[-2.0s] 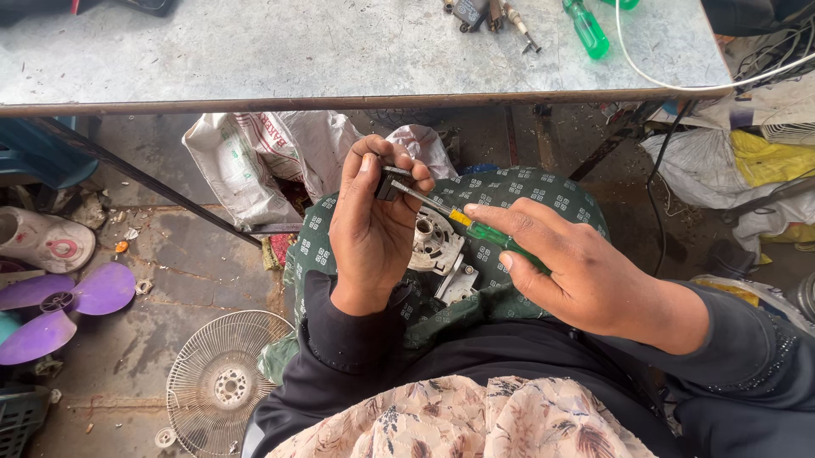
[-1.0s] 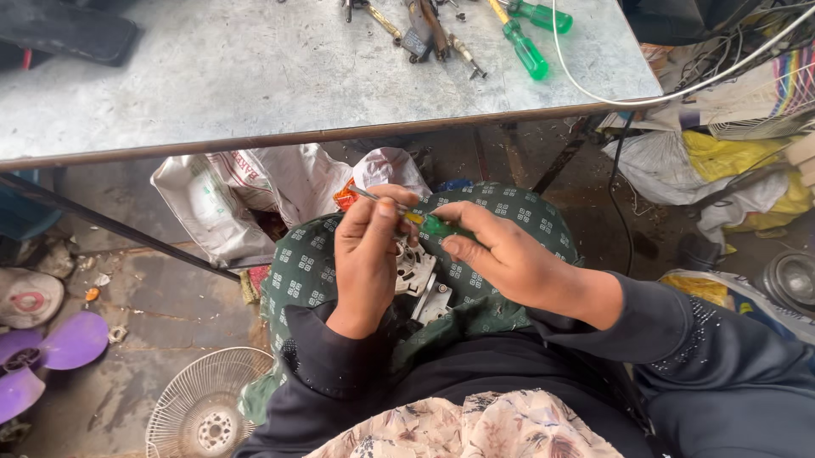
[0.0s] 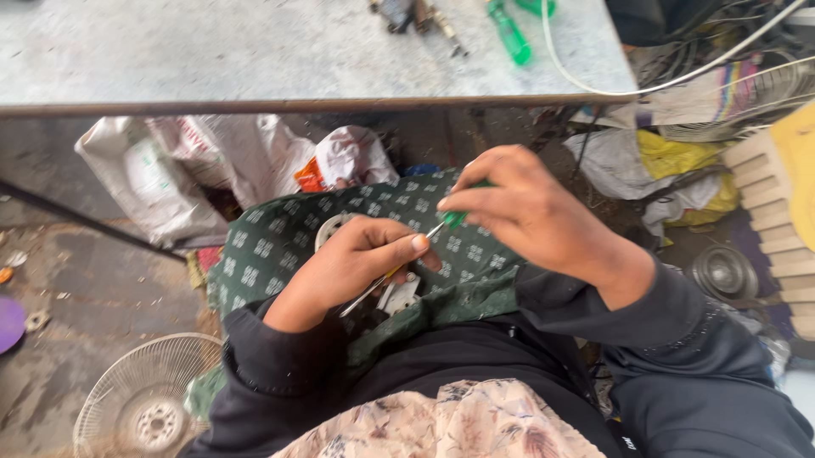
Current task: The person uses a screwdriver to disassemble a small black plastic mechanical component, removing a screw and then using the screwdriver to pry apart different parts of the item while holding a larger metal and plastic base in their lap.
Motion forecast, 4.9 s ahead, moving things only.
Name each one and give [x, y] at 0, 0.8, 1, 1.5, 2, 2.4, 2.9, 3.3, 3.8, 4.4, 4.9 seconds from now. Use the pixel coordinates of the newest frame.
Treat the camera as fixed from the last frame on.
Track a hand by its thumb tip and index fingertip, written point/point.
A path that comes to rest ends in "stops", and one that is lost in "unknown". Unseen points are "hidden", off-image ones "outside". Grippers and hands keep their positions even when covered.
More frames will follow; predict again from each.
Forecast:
green-handled screwdriver with yellow collar: [452, 219] [442, 193] [434, 199] [436, 204] [435, 211] [431, 217] [433, 218] [438, 220] [443, 223] [449, 221] [466, 217]
small black plastic component: hidden [307, 207] [311, 203] [332, 207] [314, 189] [350, 185] [357, 191] [363, 192] [374, 195] [379, 199] hidden
left hand: [423, 242]/[434, 266] [350, 193]/[354, 180] [354, 184]/[354, 174] [379, 189]/[380, 183] [274, 158]/[323, 136] [325, 162]/[343, 154] [334, 165]/[351, 153] [344, 172]/[362, 157] [361, 174]/[381, 160] [362, 175]/[390, 154] [384, 188]/[405, 187]
right hand: [468, 224]/[447, 205] [461, 207]/[449, 186] [452, 215]/[442, 191] [460, 220]/[443, 199] [456, 230]/[428, 199] [447, 233]/[424, 203] [451, 236]/[429, 205] [456, 238]/[431, 205] [452, 237]/[444, 222] [456, 232]/[434, 202] [484, 224]/[460, 212]

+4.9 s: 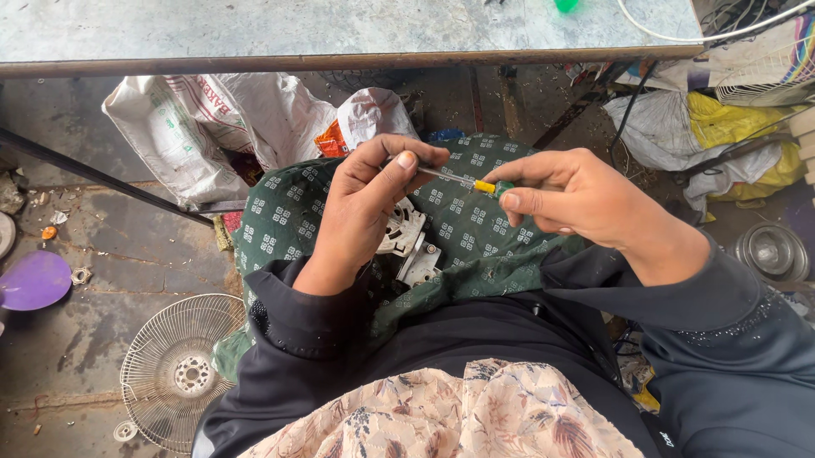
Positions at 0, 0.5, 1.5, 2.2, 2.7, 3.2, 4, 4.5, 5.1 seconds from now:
green-handled screwdriver with yellow collar: [492, 190] [479, 194] [484, 200] [461, 212] [450, 214] [442, 203] [448, 220] [427, 212] [432, 225]
small black plastic component: hidden hidden [405, 184] [383, 178] [380, 183] [381, 182] [381, 198] [378, 193] [355, 198]
left hand: [405, 156]/[428, 155] [402, 160]/[423, 156] [395, 164]/[427, 159] [375, 147]/[388, 120] [372, 155]/[379, 102] [379, 159]/[386, 115] [380, 171]/[382, 149] [372, 164]/[376, 145] [350, 168]/[336, 131]
right hand: [511, 198]/[486, 185] [482, 215]/[471, 182] [484, 219]/[479, 188] [460, 226]/[452, 205] [462, 219]/[436, 212] [453, 229]/[443, 193] [449, 231]/[424, 208] [435, 234]/[415, 196] [446, 226]/[422, 220]

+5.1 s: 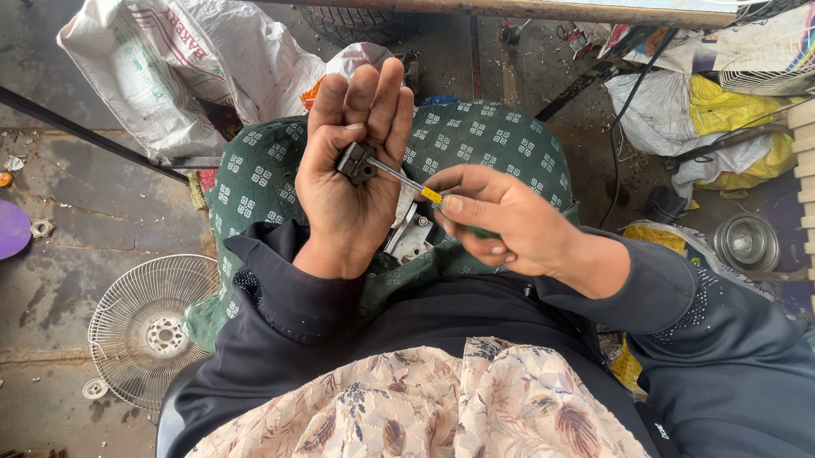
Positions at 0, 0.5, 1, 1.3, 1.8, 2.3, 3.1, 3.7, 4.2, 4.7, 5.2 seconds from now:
small black plastic component: [357, 163] [359, 163] [354, 157] [356, 156] [362, 158] [365, 152] [350, 145] stops
left hand: [353, 129]/[340, 84] [355, 127]/[357, 118] [347, 120]/[349, 123] [352, 124]/[354, 120] [358, 117]/[356, 125] [361, 119]/[360, 124] [346, 111]/[339, 113] [354, 117]/[353, 66] [349, 113]/[335, 68] [351, 113]/[341, 74] [351, 111]/[346, 95]
right hand: [453, 200]/[425, 193] [446, 206]/[413, 188] [424, 211]/[411, 172] [425, 209]/[412, 169] [429, 205]/[403, 191] [430, 199]/[421, 195] [449, 206]/[419, 181] [461, 187]/[436, 217] [457, 196]/[433, 223] stops

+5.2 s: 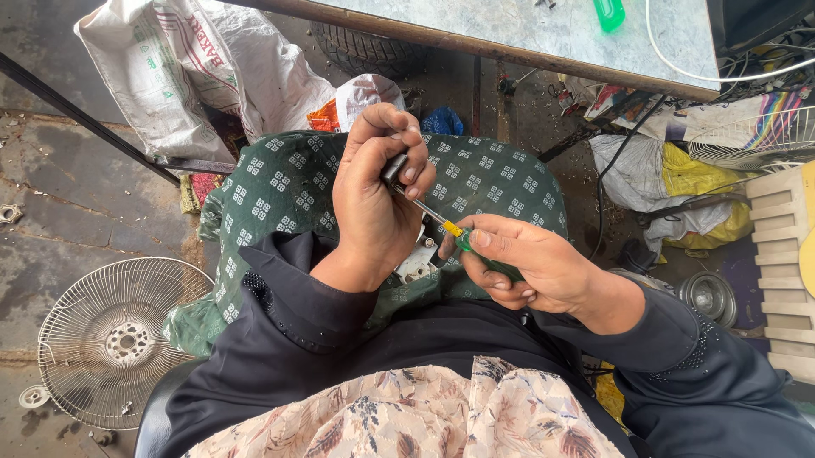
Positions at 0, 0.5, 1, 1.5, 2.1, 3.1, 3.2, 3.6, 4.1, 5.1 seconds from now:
green-handled screwdriver with yellow collar: [460, 234] [460, 230] [460, 230] [458, 234] [457, 235] [452, 254] [450, 253] [441, 240] [435, 235] [454, 243]
small black plastic component: [395, 170] [393, 167] [396, 165] [394, 168] [394, 168] [399, 186] [398, 186] [392, 182] [382, 182] [394, 184]
left hand: [399, 139]/[399, 124] [383, 117]/[413, 104] [388, 120]/[413, 87] [389, 124]/[407, 83] [390, 124]/[405, 86] [399, 151]/[413, 124] [398, 153]/[411, 122] [389, 150]/[394, 122] [374, 145]/[381, 134] [387, 143]/[398, 124]
right hand: [481, 231]/[450, 251] [482, 227]/[450, 242] [482, 226]/[450, 248] [480, 229]/[448, 251] [479, 229]/[447, 254] [471, 241]/[434, 272] [465, 240]/[431, 262] [455, 239]/[427, 255] [435, 250]/[432, 230] [474, 247]/[440, 239]

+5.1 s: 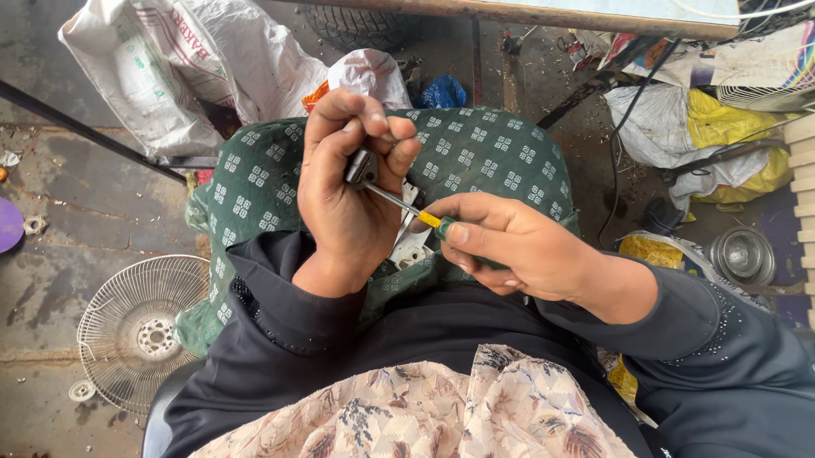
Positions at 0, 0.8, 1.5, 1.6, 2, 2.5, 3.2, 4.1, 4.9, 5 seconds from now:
green-handled screwdriver with yellow collar: [437, 224] [440, 223] [431, 236] [432, 236] [419, 222] [446, 217] [453, 206] [457, 211] [622, 189] [645, 228]
small black plastic component: [362, 168] [359, 168] [356, 195] [353, 197] [359, 192] [360, 172] [363, 170] [369, 171] [369, 114] [376, 109]
left hand: [348, 124]/[355, 101] [333, 123]/[342, 97] [332, 158]/[340, 181] [326, 161]/[339, 188] [340, 158]/[342, 170] [332, 129]/[351, 109] [329, 118]/[357, 101] [339, 117]/[364, 107] [345, 56]/[365, 44] [355, 49]/[376, 43]
right hand: [458, 226]/[424, 220] [448, 246]/[415, 206] [439, 254]/[411, 222] [435, 254]/[409, 215] [432, 253]/[407, 211] [444, 241]/[429, 199] [450, 228]/[439, 188] [456, 235]/[440, 189] [641, 181]/[652, 100] [594, 231]/[611, 180]

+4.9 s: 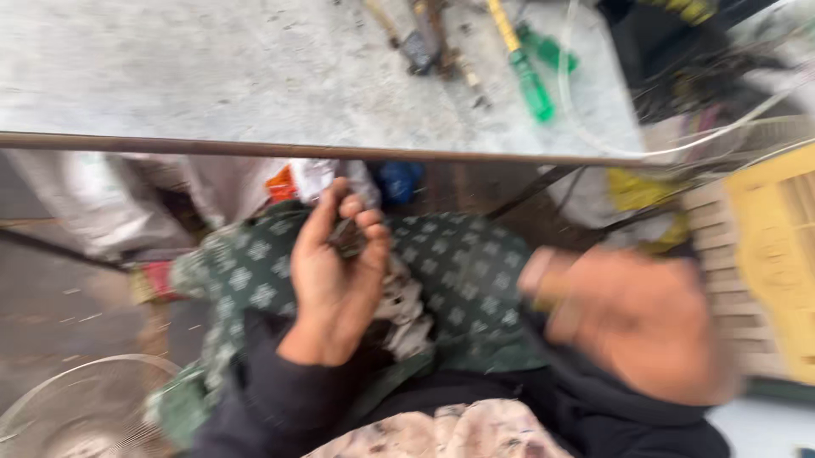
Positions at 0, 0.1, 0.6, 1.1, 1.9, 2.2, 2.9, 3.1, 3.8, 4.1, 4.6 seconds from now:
green-handled screwdriver with yellow collar: [550, 303] [568, 338] [494, 347] [432, 309] [449, 311] [456, 306] [381, 296] [377, 297] [405, 296] [403, 298] [391, 294]
small black plastic component: [346, 237] [352, 233] [322, 257] [352, 263] [343, 262] [334, 268] [303, 285] [301, 282] [303, 281] [300, 283] [306, 277]
left hand: [325, 194]/[341, 183] [333, 188]/[350, 182] [291, 200]/[318, 204] [332, 204]/[357, 207] [325, 209]/[347, 199] [321, 230]/[321, 191] [281, 244]/[263, 226] [282, 242]/[261, 224] [287, 241]/[279, 237] [294, 241]/[288, 242] [288, 232]/[305, 253]
right hand: [563, 294]/[560, 239] [534, 339]/[539, 301] [505, 362]/[499, 312] [451, 338]/[426, 290] [467, 345]/[437, 290] [471, 337]/[443, 279] [413, 330]/[371, 285] [408, 330]/[369, 284] [422, 305]/[381, 270] [420, 292]/[378, 276] [397, 313]/[365, 269]

